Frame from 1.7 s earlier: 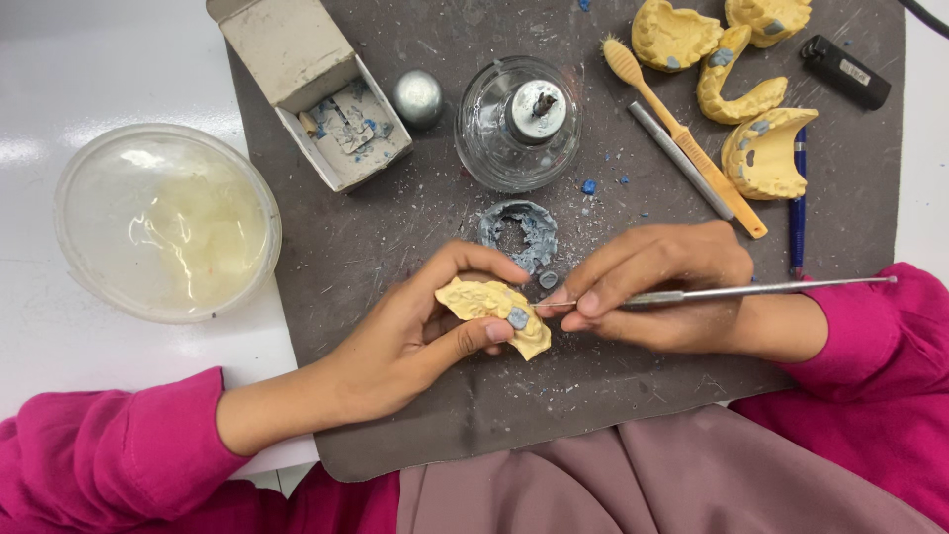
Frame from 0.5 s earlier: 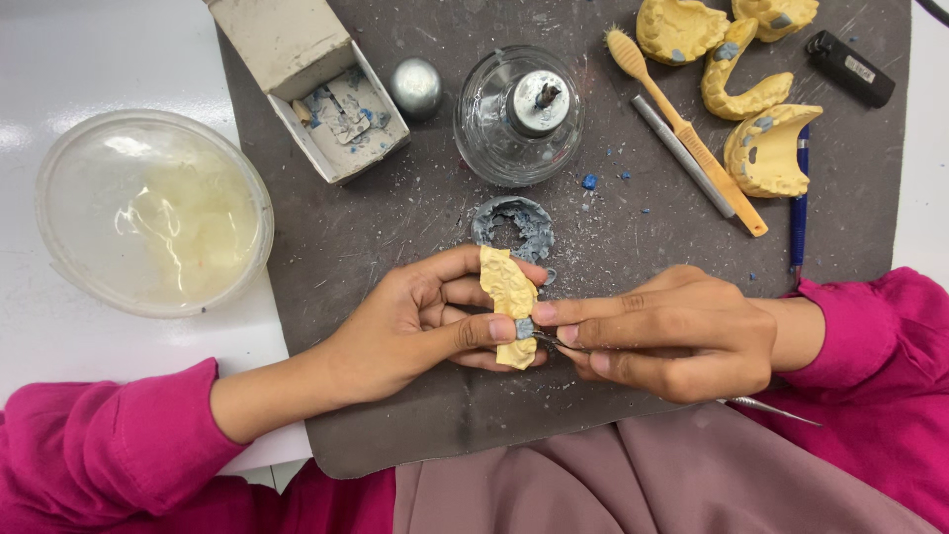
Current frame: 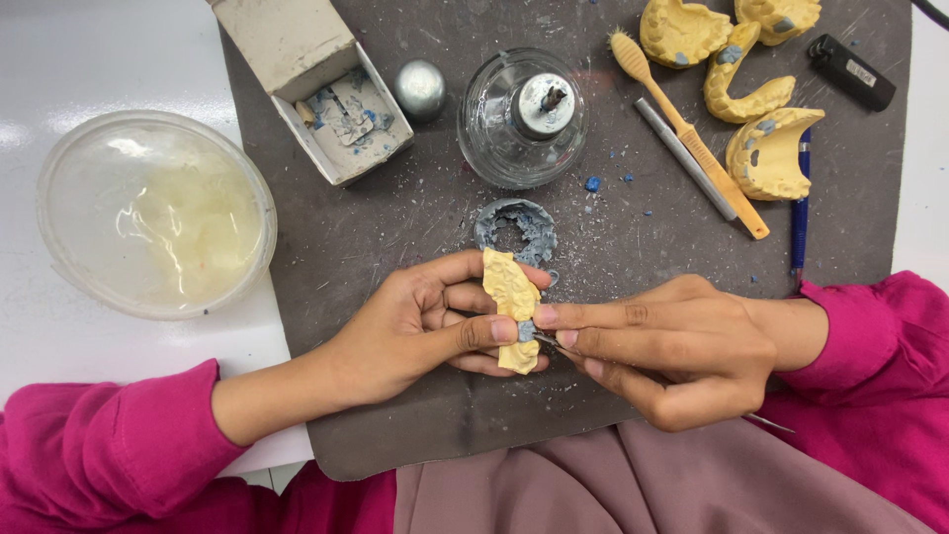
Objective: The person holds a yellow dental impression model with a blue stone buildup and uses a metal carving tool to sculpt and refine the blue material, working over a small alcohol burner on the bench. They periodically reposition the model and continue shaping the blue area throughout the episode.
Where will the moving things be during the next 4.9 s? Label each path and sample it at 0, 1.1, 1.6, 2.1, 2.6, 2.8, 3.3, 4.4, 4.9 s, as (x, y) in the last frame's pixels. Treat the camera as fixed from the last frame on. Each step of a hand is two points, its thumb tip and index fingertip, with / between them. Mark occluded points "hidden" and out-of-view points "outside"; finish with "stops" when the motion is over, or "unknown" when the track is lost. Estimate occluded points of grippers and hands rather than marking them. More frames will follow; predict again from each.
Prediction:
metal wax carving tool: (663, 381) (658, 384) (667, 379) (676, 372) (677, 371) (665, 380) (665, 384) (672, 381) (691, 372)
right hand: (598, 352)/(646, 365) (586, 347)/(643, 363) (594, 346)/(641, 360) (592, 352)/(587, 330) (588, 345)/(601, 339) (590, 347)/(611, 346) (594, 354)/(638, 362) (589, 355)/(635, 356) (595, 368)/(604, 359)

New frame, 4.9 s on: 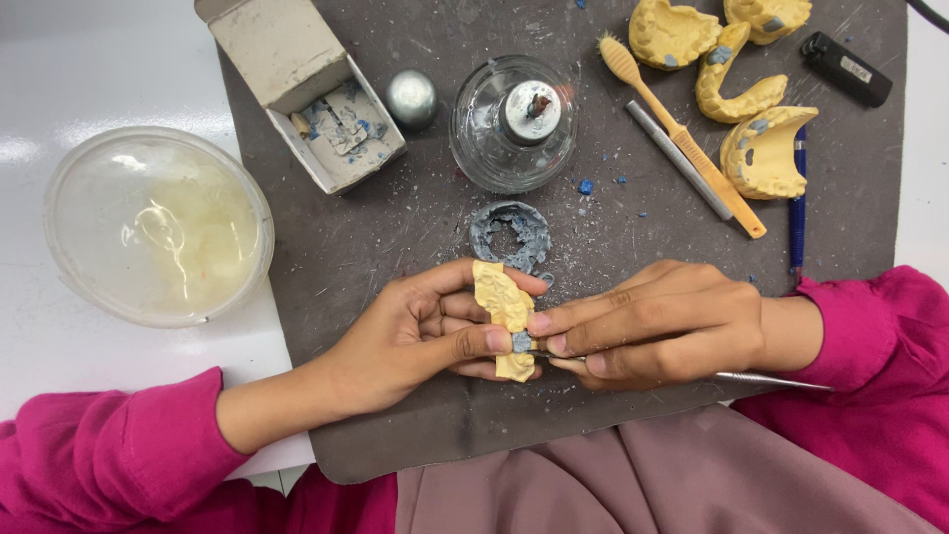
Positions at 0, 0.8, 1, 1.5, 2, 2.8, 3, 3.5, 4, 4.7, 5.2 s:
yellow dental model with blue wax tooth: (507, 317) (508, 315) (508, 314) (510, 314) (503, 309) (483, 324) (491, 321) (500, 319) (504, 311) stops
metal wax carving tool: (679, 371) (681, 370) (679, 367) (678, 370) (684, 350) (676, 405) (672, 387) (679, 364) (676, 354) (671, 354) (668, 355)
left hand: (503, 336)/(534, 286) (501, 335)/(536, 282) (503, 331)/(538, 278) (504, 332)/(541, 278) (500, 333)/(526, 275) (508, 356)/(476, 296) (502, 386)/(486, 301) (502, 394)/(521, 258) (511, 380)/(520, 263) (512, 379)/(520, 258) (510, 380)/(523, 253)
right hand: (585, 368)/(592, 360) (587, 364)/(592, 357) (588, 359)/(589, 352) (587, 360)/(594, 353) (577, 337)/(599, 325) (572, 367)/(621, 362) (570, 346)/(607, 349) (565, 336)/(598, 330) (556, 327)/(594, 323) (556, 327)/(584, 321) (557, 331)/(574, 325)

